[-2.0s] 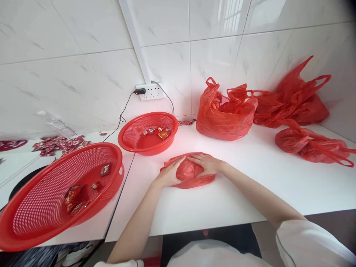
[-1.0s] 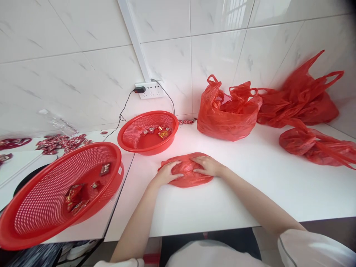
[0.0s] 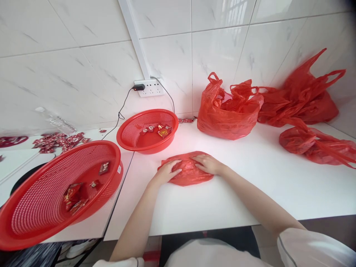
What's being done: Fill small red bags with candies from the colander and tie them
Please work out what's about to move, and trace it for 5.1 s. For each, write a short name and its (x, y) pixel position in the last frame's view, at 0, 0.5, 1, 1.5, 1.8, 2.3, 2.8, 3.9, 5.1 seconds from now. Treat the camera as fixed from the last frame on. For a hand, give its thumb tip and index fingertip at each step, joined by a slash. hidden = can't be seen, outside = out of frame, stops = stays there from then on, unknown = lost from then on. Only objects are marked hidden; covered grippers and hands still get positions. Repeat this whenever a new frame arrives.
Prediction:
red plastic colander: (148, 131) (148, 131) (148, 131) (148, 131) (147, 132) (147, 128) (165, 116) (174, 115) (175, 117)
bunch of red candy packets: (158, 130) (158, 130) (158, 130) (158, 130) (158, 130) (159, 127) (178, 132) (184, 135) (188, 138)
left hand: (181, 170)/(182, 160) (178, 168)/(179, 158) (190, 163)/(190, 152) (184, 156)/(184, 149) (151, 145)/(161, 145) (159, 153)/(159, 150) (172, 155)/(174, 151) (172, 155)/(170, 150) (175, 159)/(173, 156)
right hand: (196, 165)/(190, 158) (200, 161)/(193, 158) (190, 159)/(187, 149) (190, 160)/(189, 152) (192, 161)/(188, 159) (194, 161)/(190, 159) (197, 158)/(191, 154) (175, 160)/(171, 147) (194, 154)/(191, 146)

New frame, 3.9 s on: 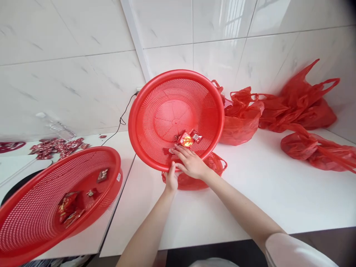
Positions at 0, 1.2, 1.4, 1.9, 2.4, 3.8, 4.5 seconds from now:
red plastic colander: (176, 120) (177, 123) (199, 128) (182, 124) (151, 118) (156, 126) (184, 106)
bunch of red candy packets: (186, 140) (190, 144) (202, 151) (202, 149) (201, 156) (191, 170) (196, 169)
left hand: (174, 162)/(172, 156) (177, 166)/(175, 162) (186, 169)/(183, 165) (178, 165)/(175, 162) (162, 161)/(159, 154) (166, 160)/(165, 159) (141, 161)/(145, 157)
right hand: (177, 166)/(173, 153) (197, 160)/(194, 151) (194, 161)/(198, 145) (207, 149)/(206, 156) (204, 152)/(203, 159) (202, 168)/(188, 160) (208, 152)/(205, 150)

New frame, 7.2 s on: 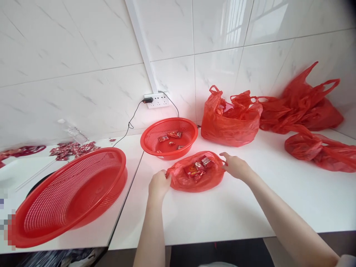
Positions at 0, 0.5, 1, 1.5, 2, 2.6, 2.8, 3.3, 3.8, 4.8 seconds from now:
small red plastic bag: (196, 172) (209, 154) (196, 161) (198, 155) (194, 157) (196, 162) (194, 159) (198, 161) (194, 158) (202, 164)
left hand: (170, 174)/(169, 179) (157, 138)/(161, 135) (206, 150)/(207, 158) (189, 135)/(198, 136) (184, 135)/(190, 134) (183, 135)/(192, 141) (184, 136)/(194, 137) (185, 137)/(197, 136) (182, 139)/(190, 138) (182, 153)/(183, 145)
right hand: (224, 165)/(221, 155) (234, 118)/(243, 102) (201, 146)/(194, 140) (214, 128)/(212, 126) (207, 142)/(203, 145) (195, 155)/(188, 138) (194, 155)/(188, 142) (199, 148)/(205, 147) (210, 135)/(208, 136) (196, 161)/(197, 150)

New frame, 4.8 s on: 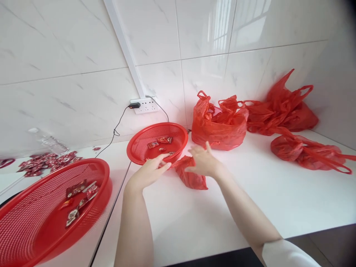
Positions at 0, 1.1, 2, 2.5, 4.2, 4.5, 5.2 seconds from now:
small red plastic bag: (191, 174) (303, 163) stops
small red plastic bag: (229, 106) (231, 106) (173, 150) (174, 154) (186, 170) (192, 181) (190, 183)
left hand: (171, 164)/(172, 154) (173, 163)/(175, 156) (151, 139)/(157, 135) (155, 140)/(160, 138) (187, 174)/(194, 178) (178, 192)/(178, 181) (185, 204)/(184, 191)
right hand: (187, 170)/(187, 158) (226, 114)/(226, 115) (195, 165)/(192, 164) (201, 152)/(195, 156) (187, 175)/(184, 179) unknown

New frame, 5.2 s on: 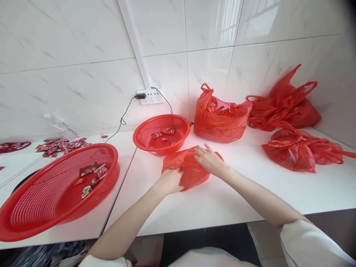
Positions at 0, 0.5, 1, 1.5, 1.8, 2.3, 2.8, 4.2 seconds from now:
small red plastic bag: (189, 168) (188, 175) (187, 172) (187, 171) (186, 170) (187, 169) (185, 167) (184, 157)
left hand: (183, 186)/(183, 176) (183, 166)/(182, 163) (174, 183)/(181, 166) (182, 172)/(182, 159) (183, 174)/(182, 160) (175, 158)/(176, 157) (159, 145)/(165, 146) (200, 181)/(204, 183)
right hand: (201, 158)/(198, 159) (197, 176)/(194, 182) (200, 177)/(189, 162) (192, 169)/(188, 159) (189, 177)/(183, 160) (189, 168)/(186, 157) (189, 164)/(188, 163) (234, 165)/(236, 183)

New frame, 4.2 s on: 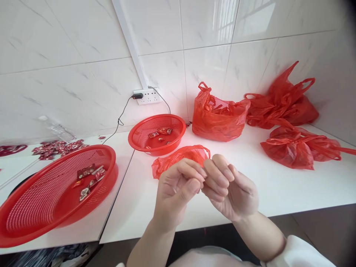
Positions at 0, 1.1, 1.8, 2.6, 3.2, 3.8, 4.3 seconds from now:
left hand: (197, 182)/(202, 185) (230, 202)/(237, 185) (221, 194)/(230, 178) (234, 202)/(235, 191) (227, 196)/(232, 184) (227, 208)/(230, 176) (225, 204)/(234, 181)
right hand: (231, 165)/(233, 183) (236, 188)/(231, 194) (233, 191)/(229, 193) (235, 197)/(234, 204) (235, 191)/(231, 200) (255, 182)/(246, 190) (254, 192)/(247, 200)

